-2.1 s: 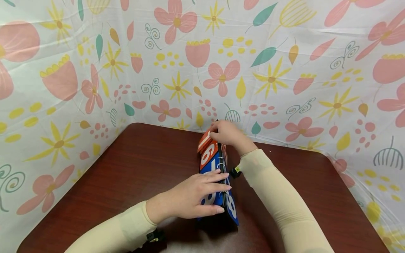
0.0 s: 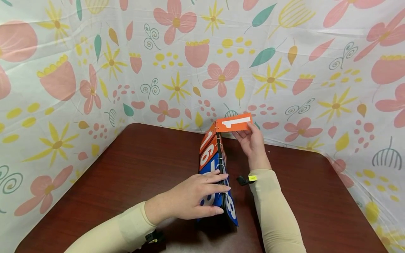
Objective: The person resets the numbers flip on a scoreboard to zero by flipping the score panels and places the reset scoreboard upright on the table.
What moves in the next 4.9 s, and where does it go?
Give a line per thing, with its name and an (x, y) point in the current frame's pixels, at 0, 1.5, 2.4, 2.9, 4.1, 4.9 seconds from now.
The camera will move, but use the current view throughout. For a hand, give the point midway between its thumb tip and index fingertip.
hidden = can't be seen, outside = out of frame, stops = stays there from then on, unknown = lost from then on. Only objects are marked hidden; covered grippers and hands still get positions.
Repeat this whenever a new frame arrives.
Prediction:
orange number card (1/0): (234, 123) (202, 136) (208, 137) stops
orange number card (6/5): hidden hidden (223, 157) (227, 158) (229, 153) (238, 141)
right hand: (252, 120) (215, 128) (230, 150) (233, 155) (239, 147) (251, 129)

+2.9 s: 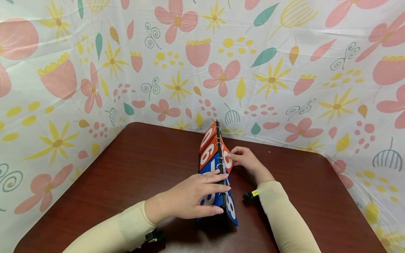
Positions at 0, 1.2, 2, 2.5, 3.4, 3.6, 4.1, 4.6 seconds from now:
orange number card (6/5): (227, 157) (230, 152) (238, 141) (237, 133) (205, 126) (198, 133) (195, 141) (207, 156)
right hand: (234, 155) (239, 147) (252, 129) (254, 120) (213, 133) (211, 141) (212, 146) (214, 150)

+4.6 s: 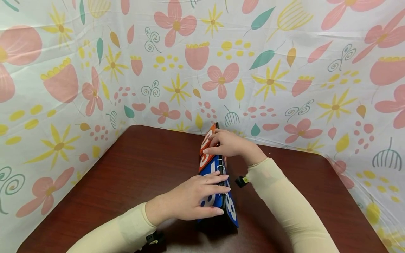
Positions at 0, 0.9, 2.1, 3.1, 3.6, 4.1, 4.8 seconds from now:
orange number card (5/4): hidden (223, 158) (231, 153) (236, 131) (216, 139) (200, 151) (208, 158)
right hand: (213, 151) (230, 154) (243, 150) (247, 126) (219, 138) (217, 149) (227, 140)

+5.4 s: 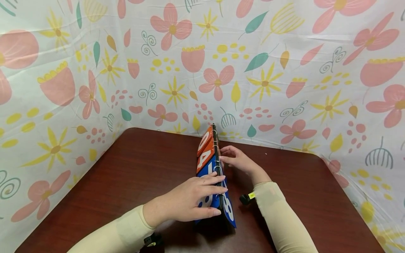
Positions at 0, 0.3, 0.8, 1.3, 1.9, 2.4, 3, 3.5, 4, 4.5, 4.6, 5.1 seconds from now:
orange number card (4/3): (221, 160) (223, 159) (227, 158) (228, 156) (236, 148) (234, 136) (231, 131) (229, 130) (214, 127) (193, 139) (193, 139) (204, 160)
right hand: (226, 155) (230, 157) (235, 156) (236, 148) (248, 141) (254, 128) (240, 126) (236, 126) (221, 134) (213, 145) (213, 146) (214, 151)

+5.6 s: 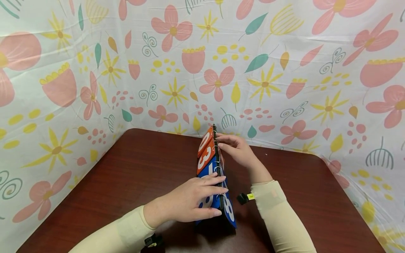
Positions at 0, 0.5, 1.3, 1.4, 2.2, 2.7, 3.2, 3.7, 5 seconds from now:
orange number card (3/2): hidden (222, 161) (226, 160) (226, 160) (228, 160) (229, 155) (232, 153) (237, 143) (208, 129)
right hand: (223, 144) (226, 150) (234, 157) (234, 157) (236, 153) (239, 150) (243, 148) (251, 134) (218, 141)

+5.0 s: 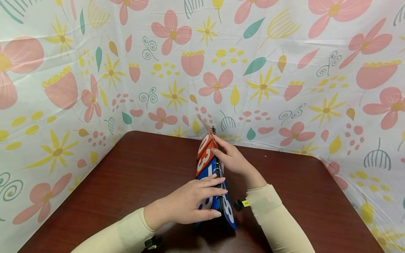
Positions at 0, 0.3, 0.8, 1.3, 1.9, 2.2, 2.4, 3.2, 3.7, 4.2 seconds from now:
orange number card (3/2): (208, 131) (194, 144) (198, 157) (205, 160) stops
right hand: (218, 142) (215, 147) (215, 152) (223, 143) (225, 150) (230, 154) (231, 155) (233, 152) (230, 151) (234, 156)

